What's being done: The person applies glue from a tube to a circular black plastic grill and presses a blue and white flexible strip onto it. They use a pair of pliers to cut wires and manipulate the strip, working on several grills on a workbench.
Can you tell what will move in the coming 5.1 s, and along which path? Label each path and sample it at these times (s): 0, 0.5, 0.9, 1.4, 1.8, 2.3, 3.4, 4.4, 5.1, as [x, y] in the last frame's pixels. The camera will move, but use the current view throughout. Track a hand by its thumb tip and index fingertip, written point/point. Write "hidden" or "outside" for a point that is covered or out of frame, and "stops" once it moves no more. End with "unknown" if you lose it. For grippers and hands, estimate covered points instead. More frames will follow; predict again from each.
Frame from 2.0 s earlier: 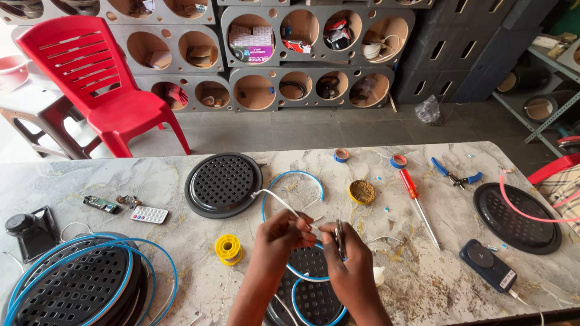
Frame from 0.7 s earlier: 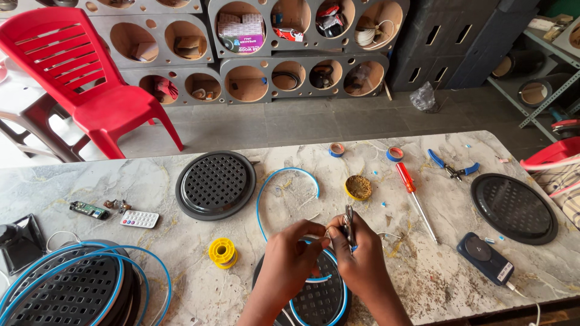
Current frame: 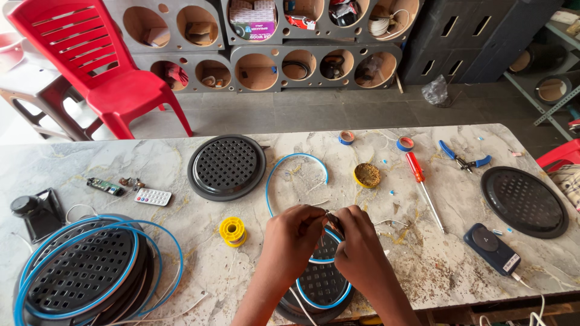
blue-handled wire cutter pliers: [335, 224] [335, 241] [359, 223] [354, 220] [328, 232] [323, 227] [345, 213] [333, 227] [333, 227]
thin white two-core wire: [324, 216] [314, 226] [307, 216] [316, 224] [302, 218] [302, 219] [288, 193] [332, 168] [318, 179]
yellow tin of soldering flux: [366, 176] [366, 176] [366, 176] [366, 176] [366, 176] [366, 176] [366, 176] [345, 171] [334, 196]
left hand: [321, 222]/[323, 219] [329, 228]/[311, 231] [302, 215]/[318, 210] [315, 235]/[318, 233] [307, 222]/[312, 223] [306, 222]/[312, 224] [312, 207]/[298, 194] [334, 171]/[335, 174] [319, 184]/[320, 186]
right hand: [351, 246]/[339, 225] [341, 246]/[334, 231] [342, 229]/[338, 230] [328, 230]/[329, 231] [337, 249]/[326, 224] [335, 252]/[326, 225] [311, 227]/[317, 208] [342, 194]/[356, 158] [333, 218]/[347, 185]

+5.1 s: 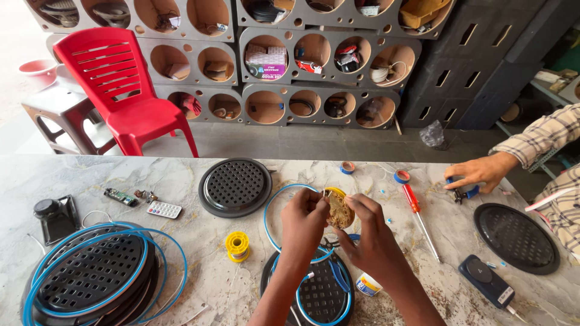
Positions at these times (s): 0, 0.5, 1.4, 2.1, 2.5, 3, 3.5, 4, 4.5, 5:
thin white two-core wire: [324, 195] [328, 196] [326, 201] [222, 217] [250, 267] outside outside [253, 302] outside [285, 271]
yellow tin of soldering flux: [338, 209] [342, 207] [339, 209] [397, 240] stops
yellow soldering iron: hidden hidden hidden outside outside outside outside [356, 296] [376, 304] [405, 300]
left hand: [325, 199]/[325, 202] [329, 201]/[328, 203] [325, 207]/[326, 210] [242, 194]/[241, 197] [244, 210]/[245, 215] [180, 313]/[179, 314] outside [231, 313]/[240, 313] outside [292, 271]/[290, 266]
right hand: [336, 232]/[351, 200] [343, 230]/[357, 208] [338, 233]/[357, 211] [449, 294]/[451, 299] outside outside outside/[463, 325] outside outside [463, 306]/[443, 313]

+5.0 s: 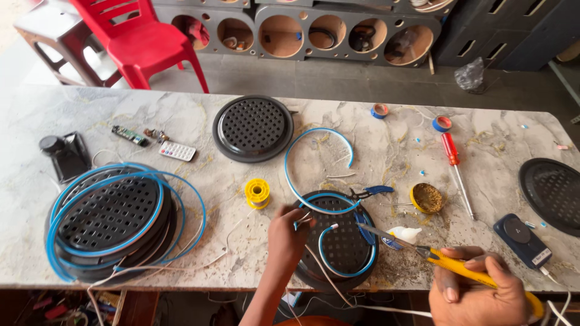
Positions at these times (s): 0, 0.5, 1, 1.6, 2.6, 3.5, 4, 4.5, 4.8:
thin white two-core wire: [304, 220] [312, 232] [320, 226] [328, 223] [332, 219] [329, 214] [330, 211] [328, 211] [296, 209]
yellow soldering iron: [446, 262] [414, 262] [413, 259] [419, 259] [421, 256] [419, 249] [417, 245] [419, 247] [425, 250]
left hand: [311, 220]/[309, 215] [322, 241]/[318, 236] [332, 237]/[317, 240] [338, 234]/[326, 237] [342, 230]/[339, 230] [341, 225]/[340, 222] [339, 222]/[338, 224] [340, 222]/[330, 225] [306, 209]/[302, 200]
right hand: [499, 267]/[475, 272] [444, 254]/[432, 261] [440, 252]/[431, 260] [445, 253]/[436, 262] [445, 251]/[436, 261] [442, 246]/[433, 255] [441, 243]/[433, 252] [441, 243]/[433, 253] [448, 247]/[439, 257]

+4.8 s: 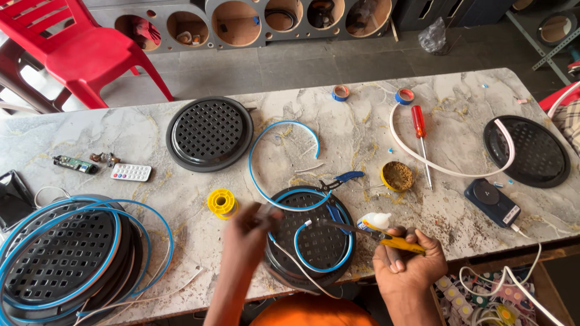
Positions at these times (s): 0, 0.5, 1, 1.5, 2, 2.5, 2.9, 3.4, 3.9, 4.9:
thin white two-core wire: [265, 217] [280, 295] [287, 267] [279, 274] [248, 274] [250, 241] [253, 263] [275, 265] [271, 273] [259, 283]
yellow soldering iron: [397, 243] [418, 254] [435, 257] [464, 266] [444, 262] [456, 267] [440, 245] [422, 201] [423, 184] [375, 189]
curved blue and white LED strip: [257, 138] [257, 138] [257, 138] [257, 138] [263, 141] [260, 145] [259, 147] [248, 163] [253, 173] [248, 167]
left hand: [275, 215]/[270, 207] [276, 260]/[287, 262] [277, 267]/[274, 258] [325, 217]/[326, 210] [317, 236]/[318, 238] [318, 236]/[318, 236] [320, 254]/[320, 245] [334, 257]/[332, 263] [338, 261]/[336, 265] [335, 255]/[338, 262]
right hand: [424, 231]/[416, 242] [449, 242]/[441, 253] [472, 249]/[459, 260] [509, 261]/[496, 279] [496, 275]/[473, 286] [509, 282]/[484, 290] [490, 264]/[457, 262] [469, 199]/[447, 206] [450, 163]/[435, 176] [392, 160]/[391, 177]

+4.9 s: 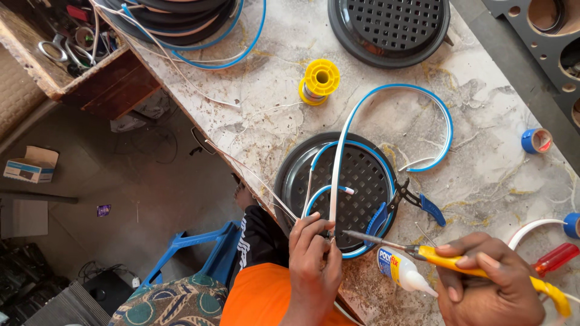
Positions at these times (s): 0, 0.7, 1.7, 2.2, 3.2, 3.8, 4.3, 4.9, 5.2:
thin white two-core wire: [258, 179] [260, 183] [257, 180] [256, 181] [257, 179] [260, 180] [263, 184] [262, 170] [253, 166]
yellow soldering iron: [439, 257] [420, 241] [413, 237] [412, 238] [412, 247] [454, 265] outside outside outside
curved blue and white LED strip: [373, 91] [368, 94] [363, 93] [362, 93] [365, 94] [374, 95] [391, 93] [403, 82] [405, 86]
left hand: [332, 244]/[328, 253] [332, 244]/[329, 251] [330, 243]/[327, 249] [330, 243]/[329, 247] [332, 245]/[329, 247] [332, 246]/[329, 250] [330, 239]/[325, 248] [321, 239]/[323, 229] [307, 255]/[315, 238]
right hand: [497, 265]/[471, 273] [467, 238]/[444, 250] [459, 232]/[435, 244] [461, 236]/[436, 247] [461, 256]/[437, 260] [513, 285]/[485, 287] outside outside outside

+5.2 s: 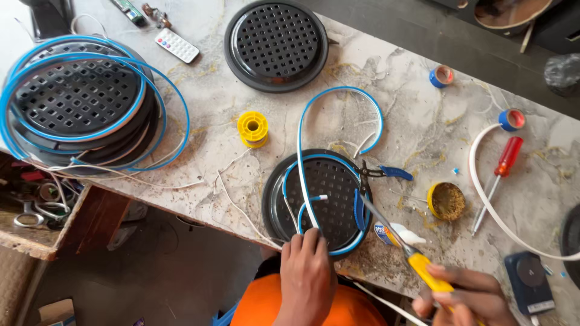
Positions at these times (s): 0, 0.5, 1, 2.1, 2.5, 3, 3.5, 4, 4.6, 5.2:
thin white two-core wire: [243, 215] [245, 214] [246, 213] [241, 232] [246, 237] [237, 230] [231, 236] [274, 255] [331, 285] [355, 298]
yellow soldering iron: [426, 272] [374, 210] [334, 188] [361, 217] [360, 216] [359, 216] [360, 213] [361, 215] [488, 322] outside
curved blue and white LED strip: [316, 97] [315, 93] [313, 90] [402, 136] [403, 134] [404, 134] [402, 132] [403, 134] [402, 141] [413, 156]
left hand: [323, 259]/[322, 242] [323, 258]/[322, 249] [321, 260]/[321, 244] [316, 255]/[321, 249] [322, 261]/[319, 255] [307, 242]/[306, 237] [305, 252]/[303, 244] [272, 240]/[276, 234] [322, 276]/[322, 268] [354, 316]/[347, 309]
right hand: [446, 297]/[445, 295] [356, 241]/[339, 219] [337, 223]/[317, 214] [349, 248]/[335, 220] [348, 248]/[336, 220] [346, 245]/[336, 221] [348, 243]/[336, 217] [348, 246]/[336, 222] outside outside

